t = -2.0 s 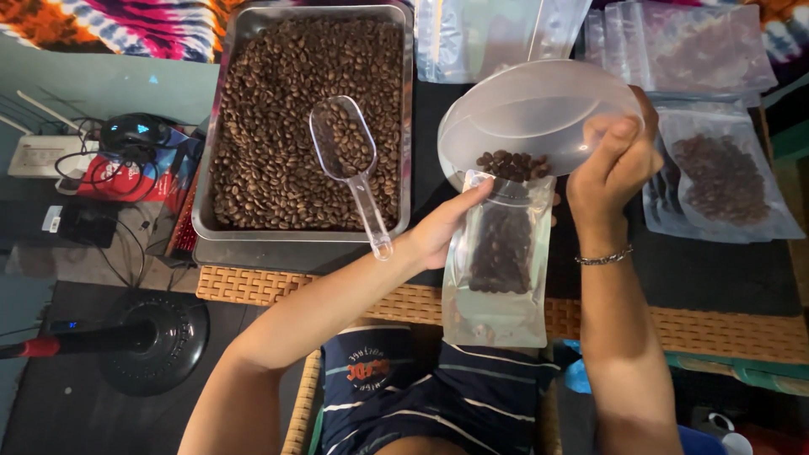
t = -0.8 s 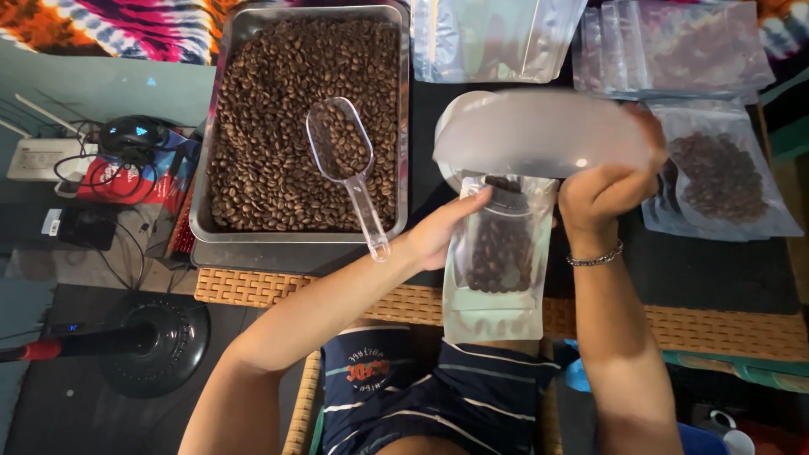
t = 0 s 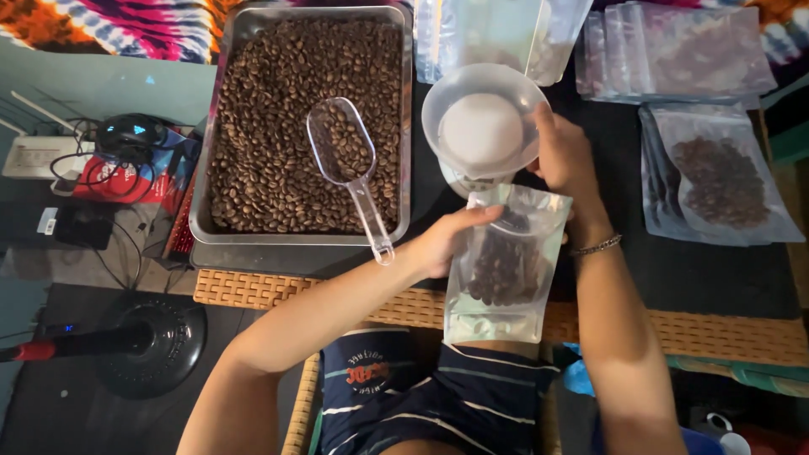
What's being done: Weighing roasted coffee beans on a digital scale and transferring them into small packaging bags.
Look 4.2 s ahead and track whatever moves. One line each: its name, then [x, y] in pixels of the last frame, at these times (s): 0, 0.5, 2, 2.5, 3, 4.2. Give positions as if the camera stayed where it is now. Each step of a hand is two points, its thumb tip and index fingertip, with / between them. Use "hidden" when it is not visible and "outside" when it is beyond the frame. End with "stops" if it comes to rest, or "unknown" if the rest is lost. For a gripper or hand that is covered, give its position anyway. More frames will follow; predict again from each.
clear-front foil zip pouch: [503, 263] [501, 253] [502, 270] [431, 289] [437, 177] [475, 180]
left hand: [499, 203]/[507, 212] [497, 190]/[511, 207] [480, 193]/[510, 205] [397, 206]/[444, 217] [411, 87]/[458, 92] [464, 110]/[497, 99]
right hand: [537, 102]/[524, 121] [546, 103]/[529, 113] [662, 239]/[671, 234] [708, 271]/[722, 272] [536, 301]/[514, 278] [545, 99]/[534, 75]

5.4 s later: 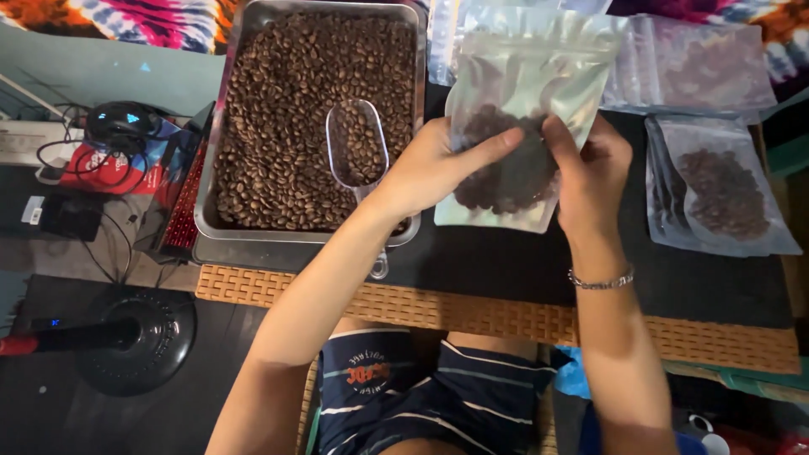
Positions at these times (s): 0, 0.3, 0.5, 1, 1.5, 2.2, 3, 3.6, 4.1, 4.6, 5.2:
clear-front foil zip pouch: [518, 124] [508, 149] [508, 158] [509, 172] [511, 181] [518, 174] [542, 158] [724, 178] [711, 174] [723, 180] [723, 180]
left hand: [511, 143]/[509, 138] [509, 124]/[506, 120] [513, 120]/[507, 112] [514, 141]/[507, 134] [523, 154]/[510, 148] [509, 133]/[494, 167] [489, 113]/[501, 92] [457, 83]/[482, 65] [447, 84]/[472, 64] [430, 74]/[433, 52] [430, 73]/[433, 56]
right hand: [534, 115]/[541, 126] [518, 139]/[529, 141] [516, 140]/[528, 140] [532, 134]/[538, 129] [530, 143]/[539, 143] [564, 128]/[550, 146] [578, 183]/[591, 146] [759, 166]/[762, 153] [714, 173]/[725, 153] [511, 385]/[494, 359] [461, 402]/[443, 383]

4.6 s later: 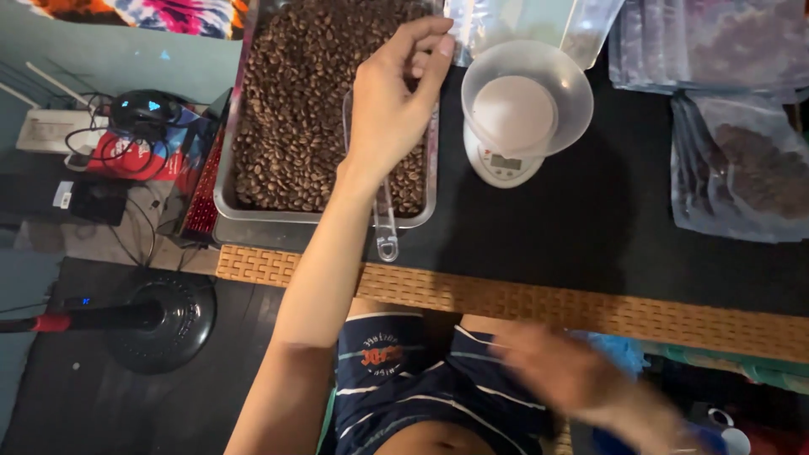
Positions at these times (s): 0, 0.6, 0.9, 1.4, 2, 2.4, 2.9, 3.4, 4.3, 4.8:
clear-front foil zip pouch: hidden hidden hidden [538, 4] [538, 4] [538, 4] outside outside [522, 100] [511, 142]
left hand: [447, 47]/[450, 24] [447, 46]/[451, 29] [437, 41]/[442, 23] [351, 11]/outside [361, 12]/[370, 9] [422, 55]/[421, 51] [425, 55]/[418, 43] [429, 56]/[420, 43] [463, 65]/[476, 77] [509, 119]/[504, 97]
right hand: [524, 368]/[507, 342] [473, 386]/[455, 368] [463, 381]/[462, 382] [445, 220]/[445, 215] [552, 13]/outside [581, 39]/[618, 21] [599, 35]/[609, 35] [627, 20]/[637, 6] [510, 212]/[510, 226] [540, 212]/[540, 190]

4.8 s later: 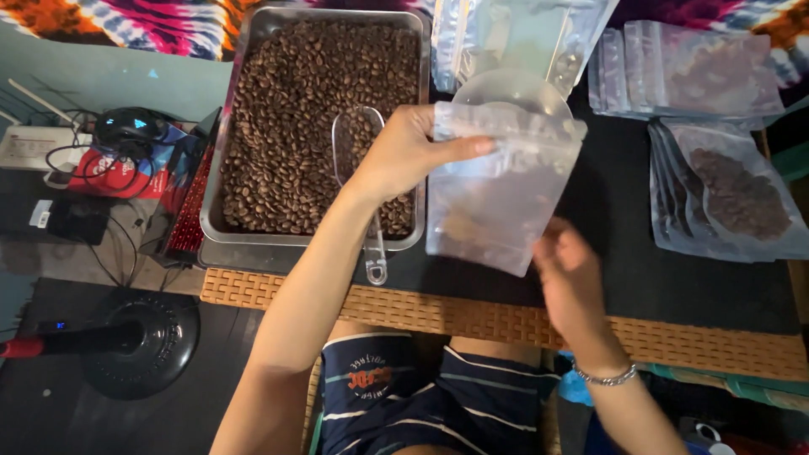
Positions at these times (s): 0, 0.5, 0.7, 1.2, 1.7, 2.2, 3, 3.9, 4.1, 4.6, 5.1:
clear-front foil zip pouch: [499, 187] [488, 196] [476, 194] [465, 198] [474, 213] [466, 221] [479, 226] [481, 251] [471, 250] [534, 274] [519, 281]
left hand: [496, 151]/[491, 128] [488, 145]/[495, 141] [482, 127]/[472, 152] [491, 142]/[449, 171] [483, 155]/[495, 169] [476, 145]/[437, 165] [502, 173]/[508, 163] [522, 226]/[524, 180] [527, 238]/[528, 181] [491, 199]/[525, 144] [474, 132]/[485, 96]
right hand: [528, 238]/[527, 215] [520, 155]/[533, 134] [517, 147]/[526, 150] [516, 169]/[529, 168] [520, 165]/[509, 167] [488, 176]/[492, 187] [498, 177]/[512, 176] [511, 206]/[493, 178] [515, 237]/[504, 198] [562, 246]/[556, 233] [545, 223]/[533, 225]

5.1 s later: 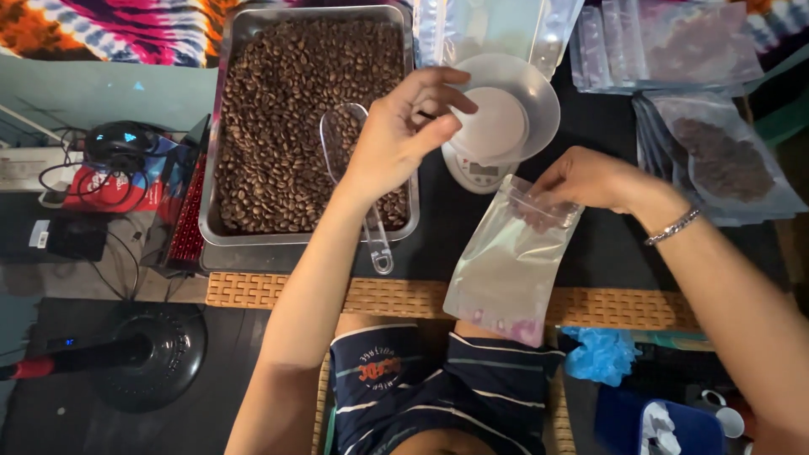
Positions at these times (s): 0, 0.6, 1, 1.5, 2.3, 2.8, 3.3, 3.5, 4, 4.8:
clear-front foil zip pouch: [513, 260] [508, 259] [505, 265] [472, 278] stops
clear plastic scoop: [351, 172] [351, 172] [351, 172] [351, 172] [349, 172] [351, 161] [260, 222] [253, 220] [316, 185] [239, 126]
left hand: [457, 118]/[465, 82] [453, 102]/[465, 86] [448, 98]/[460, 82] [422, 82]/[438, 69] [211, 131]/[189, 120] [182, 151]/[206, 136] [116, 154]/[201, 136] [118, 154]/[202, 136] [142, 149]/[206, 135] [124, 154]/[201, 136]
right hand: [536, 203]/[525, 206] [527, 172]/[539, 168] [532, 190]/[534, 178] [518, 194]/[521, 182] [387, 230]/[374, 205] [418, 182]/[419, 163] [334, 232]/[332, 215] [319, 234]/[320, 219] [368, 208]/[376, 194] [263, 153]/[291, 148]

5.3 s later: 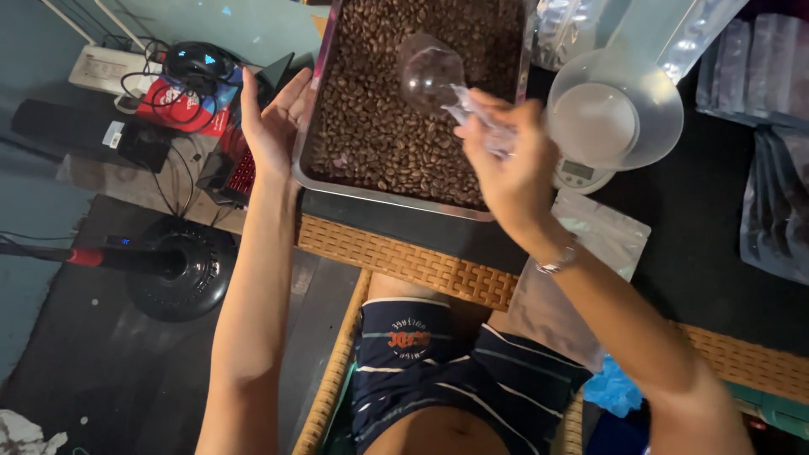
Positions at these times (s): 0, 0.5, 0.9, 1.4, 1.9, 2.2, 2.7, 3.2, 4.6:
clear plastic scoop: [447, 91] [496, 128] [502, 212] [461, 163] [471, 143] [502, 147] [503, 160] [538, 130] [739, 85]
left hand: [247, 76]/[312, 74] [264, 77]/[313, 77] [283, 78]/[316, 76] [285, 78]/[315, 76] [287, 78]/[317, 77] [285, 73]/[313, 73] [286, 75]/[310, 74] [329, 96]/[319, 75] [607, 75]/[626, 50]
right hand: [468, 124]/[484, 124] [557, 188]/[578, 165] [544, 272]/[551, 229] [468, 224]/[466, 199] [505, 189]/[511, 156] [556, 182]/[553, 157] [587, 200]/[576, 177] [646, 178]/[639, 165] outside

